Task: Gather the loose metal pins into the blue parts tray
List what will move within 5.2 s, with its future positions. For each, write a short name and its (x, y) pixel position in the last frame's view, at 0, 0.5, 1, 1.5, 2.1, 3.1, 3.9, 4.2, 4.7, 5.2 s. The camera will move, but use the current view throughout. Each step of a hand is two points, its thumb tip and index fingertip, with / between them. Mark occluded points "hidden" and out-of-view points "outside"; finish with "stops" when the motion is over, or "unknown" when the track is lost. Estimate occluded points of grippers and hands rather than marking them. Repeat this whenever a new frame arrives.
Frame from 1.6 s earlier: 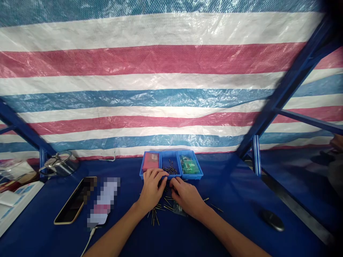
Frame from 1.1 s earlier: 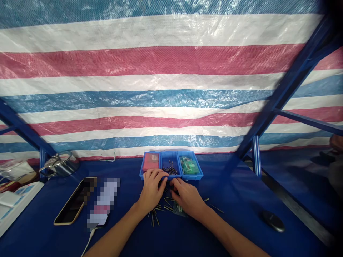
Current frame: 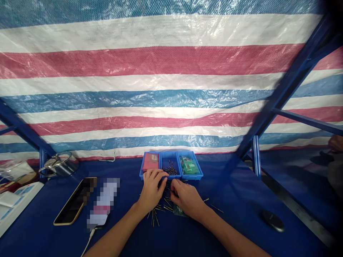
thin metal pin: (172, 191) (172, 188) (173, 181) (175, 180) (172, 181) (170, 183) stops
right hand: (175, 191)/(173, 192) (175, 187)/(174, 189) (176, 182)/(170, 179) (175, 182)/(171, 176) (176, 182)/(169, 180) (172, 184)/(176, 189) (171, 184)/(177, 189) (171, 184)/(174, 187) (172, 184)/(172, 187) (170, 186)/(171, 189)

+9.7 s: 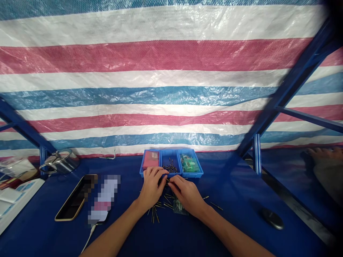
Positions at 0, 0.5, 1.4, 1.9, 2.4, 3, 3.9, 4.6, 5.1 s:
thin metal pin: hidden hidden hidden hidden hidden hidden hidden (169, 188) (169, 181)
right hand: (170, 183)/(170, 185) (169, 184)/(170, 187) (169, 184)/(170, 188) (169, 185)/(170, 188) (169, 190)/(170, 190) (171, 189)/(169, 190) (172, 191)/(169, 192) (172, 189)/(172, 192) (174, 185)/(167, 186)

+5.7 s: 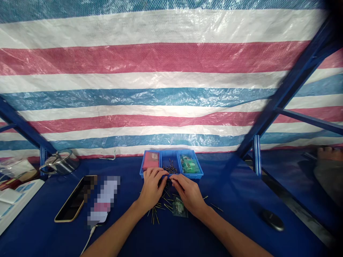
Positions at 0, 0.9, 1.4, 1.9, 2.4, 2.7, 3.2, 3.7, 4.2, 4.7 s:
right hand: (174, 181)/(169, 179) (176, 180)/(170, 174) (172, 183)/(174, 184) (172, 182)/(169, 183) (174, 181)/(169, 182) (173, 183)/(171, 186) (175, 180)/(168, 181) (174, 181)/(168, 179) (173, 181)/(171, 184) (172, 183)/(174, 184)

